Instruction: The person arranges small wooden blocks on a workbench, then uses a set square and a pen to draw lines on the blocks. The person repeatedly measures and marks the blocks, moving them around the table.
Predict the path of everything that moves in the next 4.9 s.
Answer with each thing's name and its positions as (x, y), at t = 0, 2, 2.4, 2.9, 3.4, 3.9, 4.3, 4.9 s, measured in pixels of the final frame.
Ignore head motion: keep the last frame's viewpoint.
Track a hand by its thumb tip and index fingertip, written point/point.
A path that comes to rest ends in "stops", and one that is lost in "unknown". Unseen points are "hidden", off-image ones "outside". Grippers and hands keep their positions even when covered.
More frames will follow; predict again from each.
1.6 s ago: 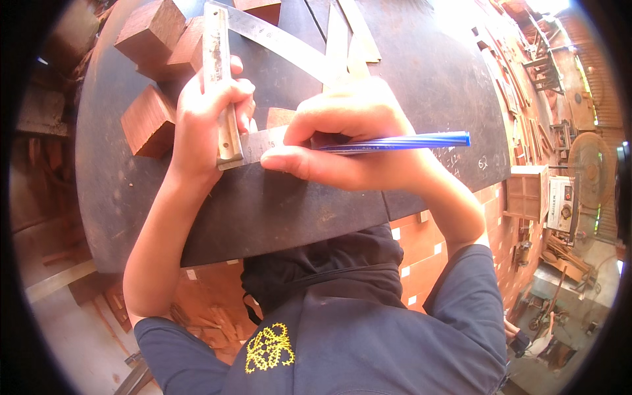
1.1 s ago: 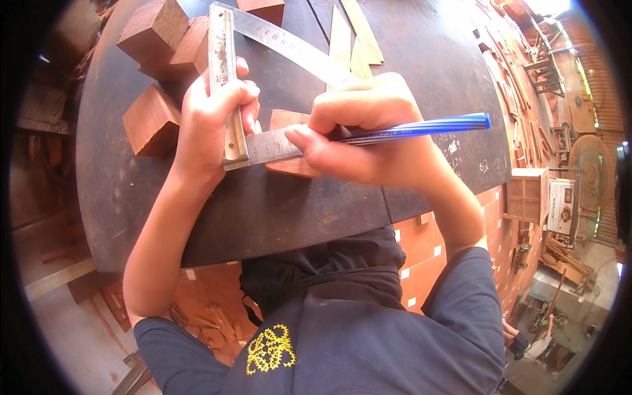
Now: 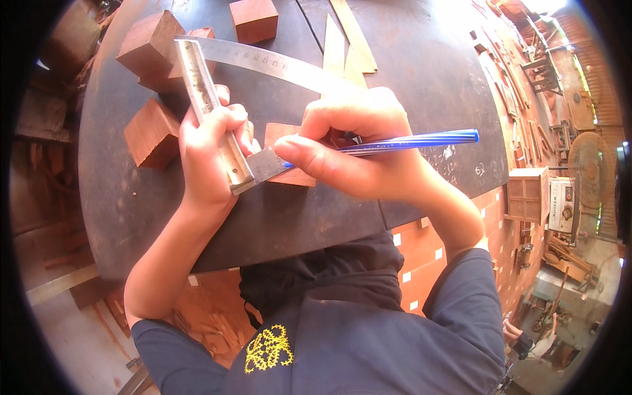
metal triangular set square: (202, 94) (187, 82) (226, 85) (210, 83) (194, 82) (179, 81) (166, 84) (175, 93)
blue ballpoint pen: (390, 146) (411, 62) hidden hidden hidden (348, 21) (369, 37) (392, 35)
left hand: (230, 113)/(227, 93) (213, 81)/(215, 71) (337, 39)/(348, 31) (350, 34)/(363, 27) (233, 55)/(256, 33) (189, 117)/(206, 70) (194, 126)/(218, 77) (194, 114)/(215, 67)
right hand: (282, 157)/(310, 157) (369, 18)/(375, 15) (364, 47)/(377, 40) (347, 174)/(345, 167) (357, 113)/(358, 103) (365, 54)/(373, 41) (369, 51)/(390, 34) (367, 17)/(397, 22)

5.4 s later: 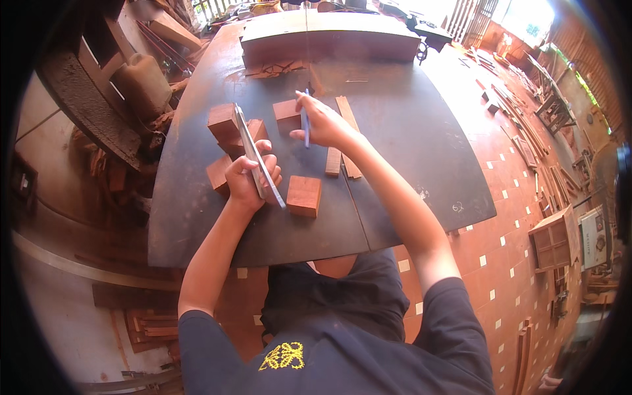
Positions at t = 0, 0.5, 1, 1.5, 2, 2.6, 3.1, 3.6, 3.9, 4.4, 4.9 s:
metal triangular set square: (250, 150) (251, 153) (244, 151) (238, 149) (233, 155) (247, 150) (261, 151) (249, 141) (241, 136) (237, 139) (234, 140)
blue ballpoint pen: (306, 120) (332, 147) (330, 156) (310, 189) (370, 107) (394, 104) (329, 145) (325, 140) (330, 138) (334, 149) (345, 156)
reddish wooden cube: (303, 196) (303, 196) (303, 196) (300, 200) (342, 100) (380, 105) (385, 109) stops
reddish wooden cube: (287, 116) (311, 151) (304, 165) (306, 173) (307, 184) stops
left hand: (251, 163)/(269, 149) (251, 161)/(267, 146) (235, 156)/(256, 143) (237, 153)/(252, 144) (235, 152)/(247, 142) (255, 146)/(264, 144) (276, 164)/(272, 141) (267, 148)/(263, 134) (264, 146)/(255, 123) (254, 151)/(255, 126) (254, 150)/(256, 131)
right hand: (294, 134)/(301, 110) (316, 166)/(325, 136) (317, 167)/(320, 152) (315, 196)/(298, 184) (339, 112)/(364, 94) (382, 100)/(399, 98) (313, 148)/(325, 138) (307, 141)/(317, 124) (308, 137)/(327, 128) (306, 139)/(322, 137) (302, 141)/(300, 141)

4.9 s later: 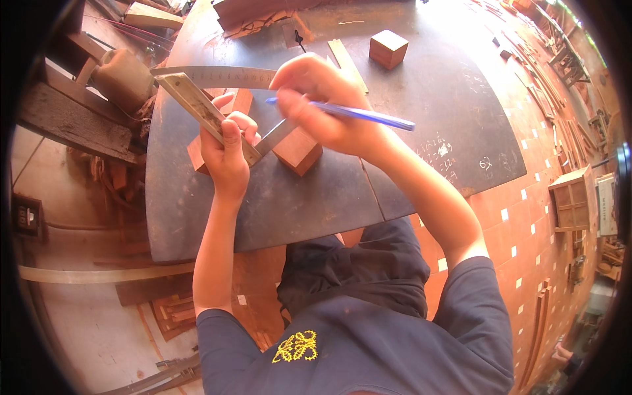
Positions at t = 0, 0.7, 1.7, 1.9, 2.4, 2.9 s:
metal triangular set square: (204, 114) (204, 112) (180, 127) (187, 124) (192, 134) (195, 139)
blue ballpoint pen: (341, 111) (309, 112) (334, 98) (334, 101) (319, 124) (318, 122)
left hand: (226, 121)/(232, 96) (226, 118)/(234, 95) (184, 133)/(192, 102) (194, 132)/(204, 99) (208, 137)/(210, 107) (202, 153)/(214, 108)
right hand: (281, 99)/(280, 99) (269, 133)/(285, 130) (278, 94)/(302, 118) (279, 98)/(300, 120) (265, 128)/(295, 149) (266, 123)/(287, 146)

